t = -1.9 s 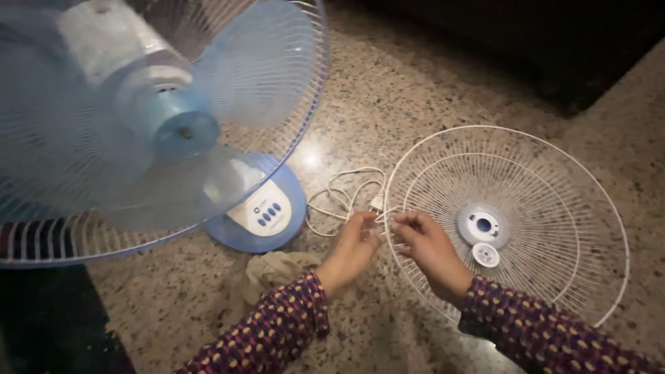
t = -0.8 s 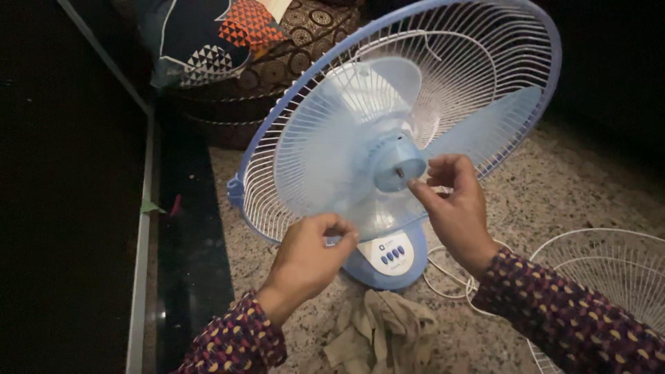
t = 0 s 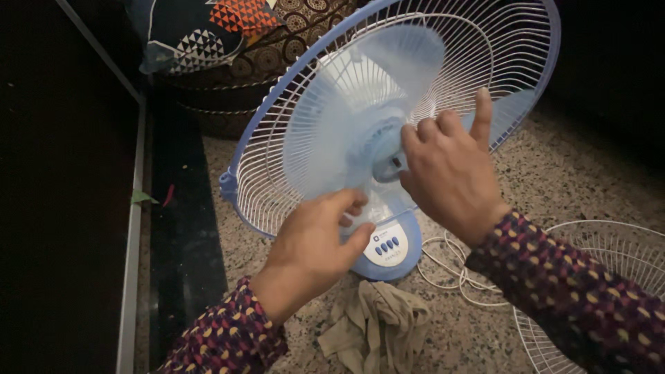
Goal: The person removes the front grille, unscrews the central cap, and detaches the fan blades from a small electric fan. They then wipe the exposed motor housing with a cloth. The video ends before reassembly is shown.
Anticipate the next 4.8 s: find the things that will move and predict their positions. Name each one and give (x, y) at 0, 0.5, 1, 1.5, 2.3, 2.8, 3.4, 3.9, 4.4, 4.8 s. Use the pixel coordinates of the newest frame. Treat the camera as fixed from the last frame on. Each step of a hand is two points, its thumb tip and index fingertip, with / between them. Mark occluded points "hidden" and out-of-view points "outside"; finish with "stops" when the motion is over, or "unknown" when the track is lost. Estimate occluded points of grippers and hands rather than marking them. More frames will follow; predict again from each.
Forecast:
left hand: (369, 230)/(362, 204) (372, 212)/(370, 186) (344, 189)/(317, 131) (384, 191)/(361, 144) (395, 166)/(370, 128) (391, 164)/(368, 124) (354, 184)/(335, 150) (281, 123)/(248, 72) (318, 139)/(262, 81) (329, 141)/(279, 80)
right hand: (406, 169)/(416, 145) (390, 175)/(412, 143) (396, 173)/(416, 145) (392, 175)/(413, 146) (403, 165)/(414, 140) (401, 170)/(417, 147) (402, 167)/(421, 152) (377, 187)/(402, 142) (381, 161)/(420, 148) (388, 195)/(390, 151)

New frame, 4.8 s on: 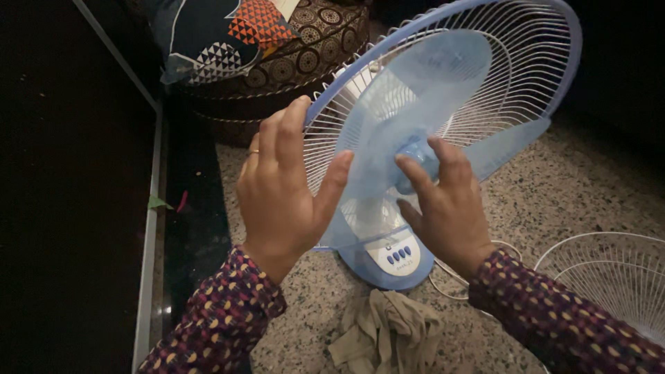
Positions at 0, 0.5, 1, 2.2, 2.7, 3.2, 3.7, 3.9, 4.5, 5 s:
left hand: (347, 154)/(299, 96) (330, 155)/(308, 97) (344, 165)/(322, 105) (347, 167)/(313, 124) (343, 164)/(308, 112) (339, 165)/(314, 112) (355, 173)/(310, 117) (359, 175)/(309, 117) (354, 172)/(305, 116) (351, 168)/(307, 116)
right hand: (402, 205)/(405, 162) (393, 189)/(435, 154) (400, 208)/(432, 168) (394, 186)/(442, 158) (396, 187)/(442, 160) (418, 198)/(397, 174) (397, 195)/(432, 157) (398, 185)/(444, 155) (432, 154)/(419, 165) (394, 211)/(439, 154)

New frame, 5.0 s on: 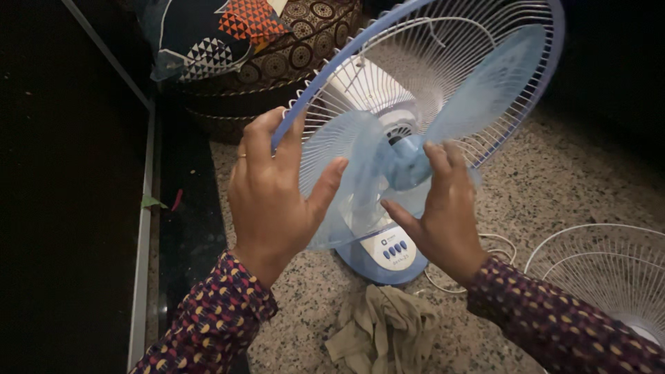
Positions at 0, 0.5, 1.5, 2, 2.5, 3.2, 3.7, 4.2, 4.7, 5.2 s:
translucent blue fan blades: (406, 162) (411, 161) (420, 166) (420, 167) (412, 172) (414, 167) (414, 169) (417, 168) (412, 175) (417, 180)
blue and white table fan with rear grille: (393, 125) (390, 126) (392, 126) (392, 127) (390, 128) (388, 125) (389, 128) (387, 128) (381, 130) (380, 133)
left hand: (344, 162)/(298, 110) (345, 166)/(297, 112) (340, 164)/(303, 110) (344, 167)/(300, 109) (347, 172)/(299, 109) (339, 166)/(302, 166) (341, 168)/(308, 147) (338, 171)/(311, 162) (339, 174)/(309, 173) (348, 186)/(310, 172)
right hand: (388, 205)/(431, 146) (391, 182)/(436, 153) (397, 186)/(444, 158) (404, 176)/(443, 164) (437, 163)/(405, 173) (397, 204)/(446, 157) (395, 192)/(443, 159) (405, 177)/(441, 169) (392, 216)/(431, 157) (390, 194)/(432, 148)

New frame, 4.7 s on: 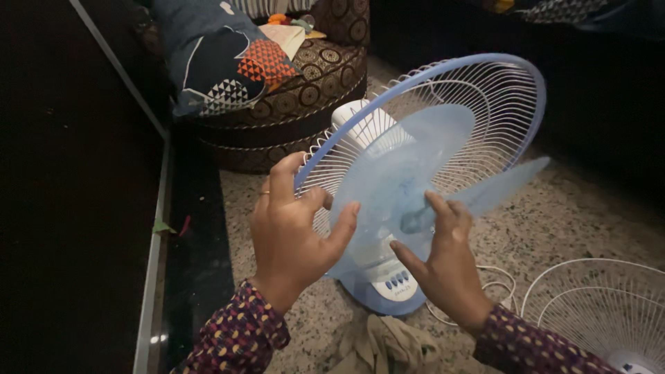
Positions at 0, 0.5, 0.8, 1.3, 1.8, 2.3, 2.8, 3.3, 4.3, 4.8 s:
translucent blue fan blades: (415, 213) (422, 225) (437, 239) (538, 267) outside outside outside (610, 356) stops
beige cloth: (382, 346) (382, 346) (382, 346) (382, 346) (382, 346) (382, 346) (382, 346) (382, 346) (380, 357) (374, 307)
left hand: (351, 207)/(324, 204) (359, 218)/(325, 204) (352, 212)/(326, 193) (377, 246)/(352, 191) (508, 351)/(504, 294) outside/(551, 361) outside/(505, 354) outside/(445, 323) (351, 368)/(354, 328) (366, 295)/(361, 274)
right hand: (397, 246)/(433, 193) (395, 225)/(435, 184) (406, 218)/(441, 195) (469, 236)/(498, 211) (589, 322)/(608, 283) outside/(634, 357) outside/(634, 367) (521, 337)/(517, 309) (391, 355)/(396, 346) (373, 226)/(391, 203)

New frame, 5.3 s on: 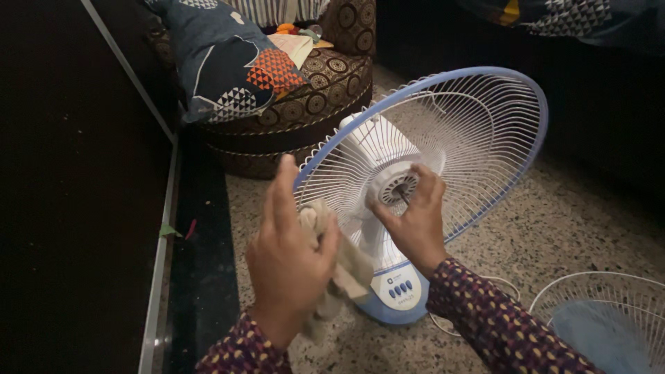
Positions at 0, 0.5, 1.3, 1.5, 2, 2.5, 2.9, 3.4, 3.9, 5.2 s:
beige cloth: (335, 260) (320, 232) (339, 251) (337, 246) (344, 280) (342, 284) (344, 284) (337, 245) (337, 243) (337, 254)
left hand: (330, 220)/(286, 161) (329, 234)/(294, 172) (335, 240)/(302, 177) (335, 240)/(303, 177) (338, 244)/(297, 179) (332, 245)/(294, 178) (334, 244)/(292, 178) (337, 247)/(295, 181) (331, 236)/(307, 187) (331, 241)/(312, 186)
right hand: (369, 201)/(415, 164) (367, 198)/(410, 174) (367, 199)/(411, 167) (368, 199)/(413, 166) (376, 183)/(414, 176) (373, 186)/(413, 176) (366, 197)/(410, 172) (374, 181)/(422, 167) (365, 194)/(411, 167) (372, 181)/(420, 164)

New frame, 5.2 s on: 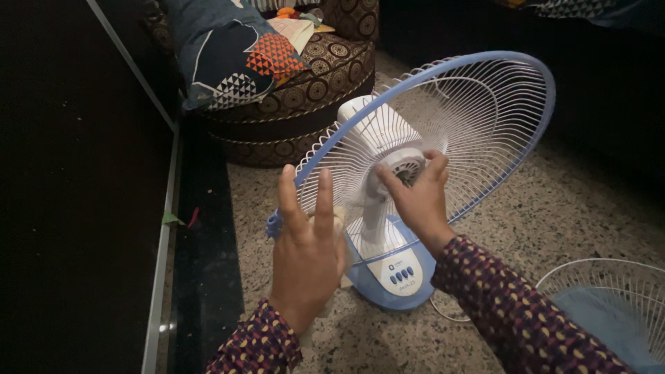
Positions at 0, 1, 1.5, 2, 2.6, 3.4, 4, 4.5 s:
beige cloth: (343, 234) (343, 258) stops
left hand: (337, 225)/(319, 169) (335, 231)/(330, 180) (333, 229)/(326, 182) (334, 230)/(328, 189) (333, 232)/(324, 193) stops
right hand: (379, 167)/(428, 150) (379, 175)/(423, 156) (382, 167)/(422, 156) (372, 188)/(412, 156) (371, 185)/(421, 157) (374, 183)/(419, 162) (383, 166)/(423, 158) (384, 168)/(427, 162)

